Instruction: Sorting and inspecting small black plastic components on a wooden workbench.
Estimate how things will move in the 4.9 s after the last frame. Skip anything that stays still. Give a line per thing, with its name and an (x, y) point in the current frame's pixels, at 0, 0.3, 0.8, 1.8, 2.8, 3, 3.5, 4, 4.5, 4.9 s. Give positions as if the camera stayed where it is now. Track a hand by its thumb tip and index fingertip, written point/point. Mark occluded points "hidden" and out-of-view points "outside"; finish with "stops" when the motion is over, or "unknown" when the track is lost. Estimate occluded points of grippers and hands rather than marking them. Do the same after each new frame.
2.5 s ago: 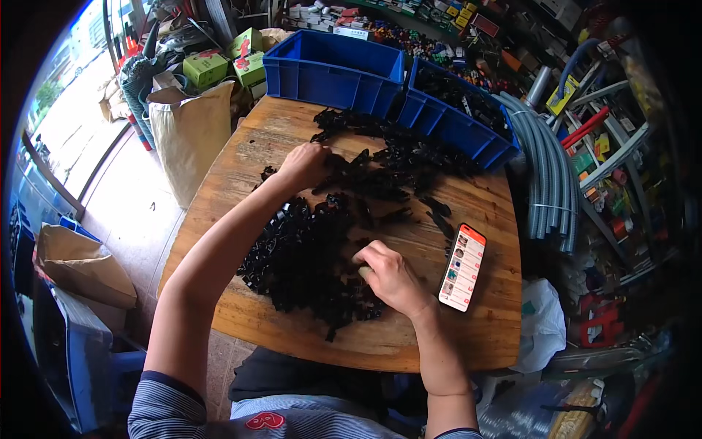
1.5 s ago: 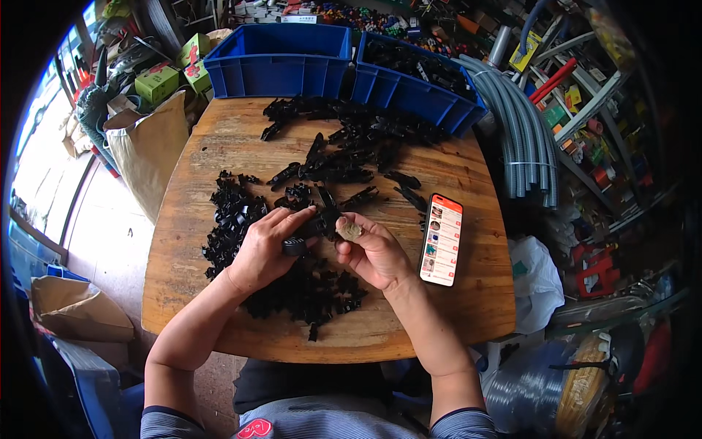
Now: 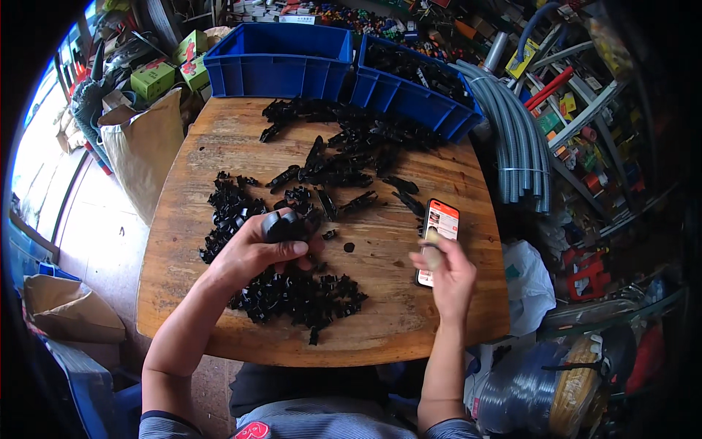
bunch of black plastic clips: (287, 227) (293, 230) (292, 224) (301, 250) (317, 232) (310, 152) (371, 62) (380, 52) hidden hidden
left hand: (312, 244)/(312, 240) (312, 258)/(313, 250) (313, 242)/(314, 231) (317, 261)/(307, 244) (331, 260)/(328, 249) (332, 143)/(334, 147) (383, 47)/(381, 58) (391, 35)/(382, 44) (325, 90)/(323, 89) (268, 158)/(287, 150)
right hand: (428, 249)/(426, 237) (456, 258)/(460, 250) (377, 229)/(378, 212) (336, 249)/(331, 233) (335, 247)/(332, 233) (341, 235)/(346, 218) (334, 242)/(334, 236) (331, 251)/(330, 242) (333, 249)/(330, 239) (348, 233)/(346, 224)

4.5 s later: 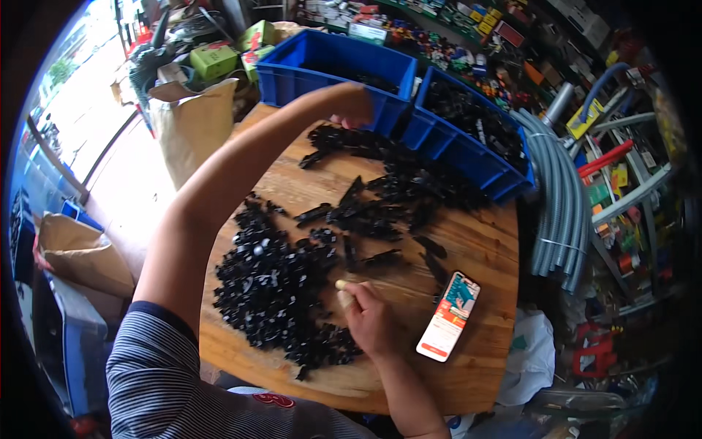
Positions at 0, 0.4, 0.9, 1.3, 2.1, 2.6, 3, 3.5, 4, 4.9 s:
bunch of black plastic clips: (311, 159) (314, 168) (310, 173) (318, 257) (300, 294) stops
left hand: (371, 124)/(370, 121) (300, 184)/(320, 180) (296, 191)/(317, 187) (315, 263)/(303, 246) (321, 293)/(304, 279) (315, 295)/(302, 281) (320, 297)/(305, 283) (324, 295)/(306, 281) unknown
right hand: (341, 295)/(341, 285) (359, 284)/(359, 275) (344, 282)/(345, 274) (334, 262)/(337, 257) (332, 299)/(336, 287) (327, 304)/(331, 293) (327, 304)/(333, 298) (333, 302)/(340, 297) (330, 303)/(337, 299) (320, 306)/(320, 284)

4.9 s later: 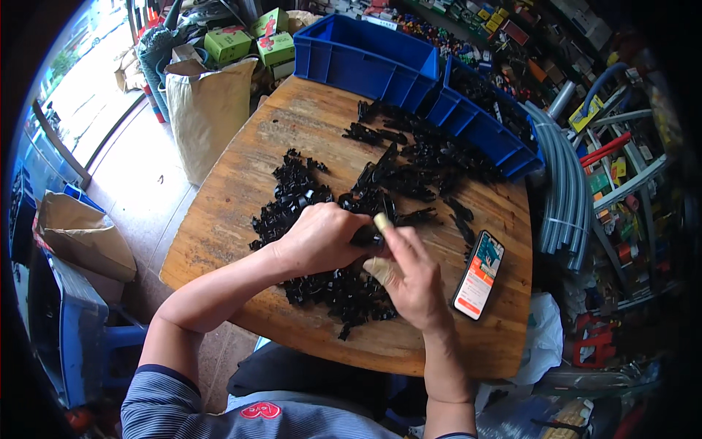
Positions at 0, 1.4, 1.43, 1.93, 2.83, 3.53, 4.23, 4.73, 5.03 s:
bunch of black plastic clips: (366, 236) (372, 222) (371, 226) (363, 232) (364, 245) (364, 256) (438, 110) hidden hidden
left hand: (371, 249)/(359, 235) (366, 240)/(374, 219) (369, 243)/(375, 223) (373, 246)/(364, 230) (363, 250)/(355, 238) (355, 265)/(350, 249) (462, 102)/(458, 109) (375, 118)/(372, 117) (344, 141)/(345, 137)
right hand: (377, 252)/(379, 228) (395, 237)/(394, 229) (394, 239)/(394, 230) (401, 247)/(408, 234) (381, 251)/(382, 234) (379, 263)/(371, 245) (362, 249)/(360, 235) (365, 243)/(367, 226) (380, 233)/(381, 222)

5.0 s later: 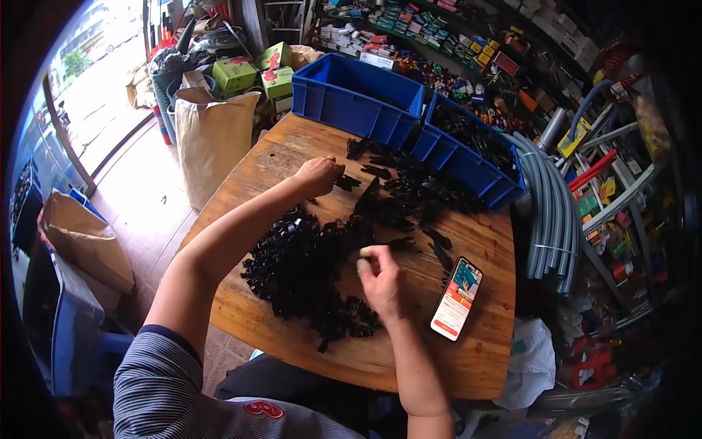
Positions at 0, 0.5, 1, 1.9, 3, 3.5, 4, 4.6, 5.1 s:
bunch of black plastic clips: (343, 180) (360, 243) (351, 236) (354, 250) (350, 265) (323, 185) (339, 227) (344, 260) (341, 259)
left hand: (334, 176)/(336, 173) (353, 232)/(361, 232) (347, 254)/(359, 243) (363, 264)/(343, 254) (349, 276)/(337, 263) (327, 189)/(331, 183) (352, 249)/(352, 247) (347, 272)/(346, 254) (346, 273)/(346, 255)
right hand: (362, 259)/(363, 250) (378, 253)/(382, 240) (386, 254)/(391, 239) (378, 263)/(383, 249) (364, 275)/(360, 252) (349, 275)/(351, 267) (387, 255)/(389, 244) (374, 265)/(375, 254) (377, 261)/(368, 250)

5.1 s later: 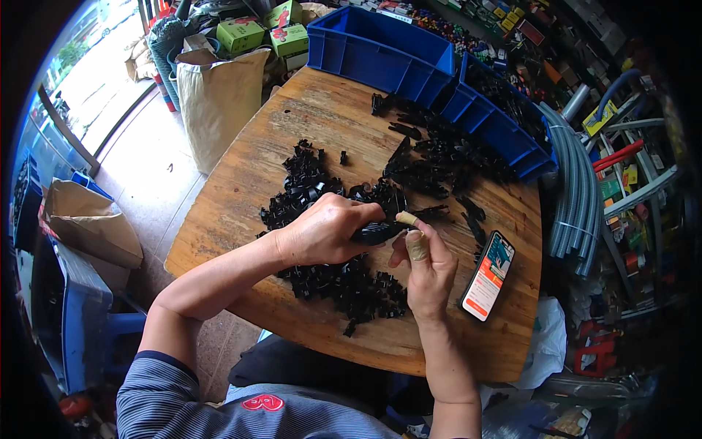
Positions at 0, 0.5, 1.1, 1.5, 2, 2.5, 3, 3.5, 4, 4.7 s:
bunch of black plastic clips: (376, 232) (380, 225) (374, 237) (363, 153) (397, 161) (378, 195) (385, 216) (382, 218) (383, 225) (494, 145)
long black plastic clip: (398, 156) (398, 156) (398, 156) (398, 156) (401, 174) (392, 191) hidden hidden hidden hidden
left hand: (377, 245)/(376, 223) (380, 245)/(373, 226) (373, 260)/(367, 240) (377, 180)/(371, 174) (386, 168)/(403, 160) (389, 218)/(386, 218) (388, 236)/(384, 219) (381, 246)/(380, 227) (381, 247)/(375, 235) (488, 158)/(500, 113)
right hand: (414, 233)/(401, 218) (401, 240)/(405, 215) (396, 252)/(392, 245) (395, 265)/(396, 256) (389, 263)/(386, 255) (431, 224)/(430, 208) (419, 228)/(418, 215) (398, 241)/(399, 222) (397, 252)/(399, 244) (521, 136)/(500, 124)

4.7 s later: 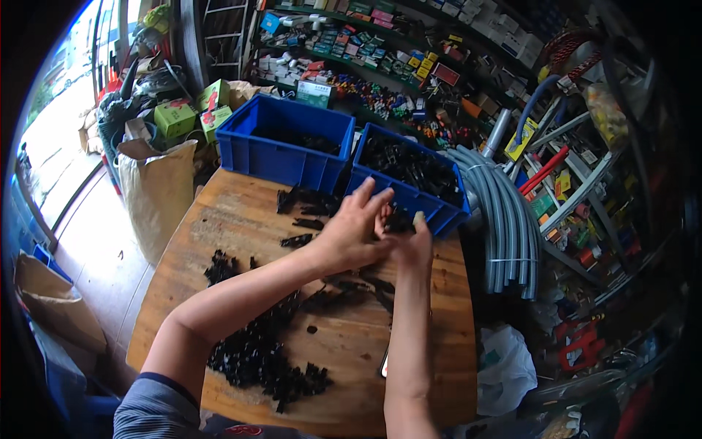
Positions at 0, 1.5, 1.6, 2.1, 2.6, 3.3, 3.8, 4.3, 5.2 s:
left hand: (381, 243)/(387, 197) (165, 421)/(164, 349) (70, 382)/(56, 335) unknown
right hand: (422, 204)/(399, 199) (446, 363)/(442, 354) (439, 352)/(435, 342) (439, 351)/(439, 341) (431, 352)/(431, 344) (443, 355)/(438, 348) (444, 354)/(441, 347) (444, 354)/(442, 346) (306, 325)/(305, 317)

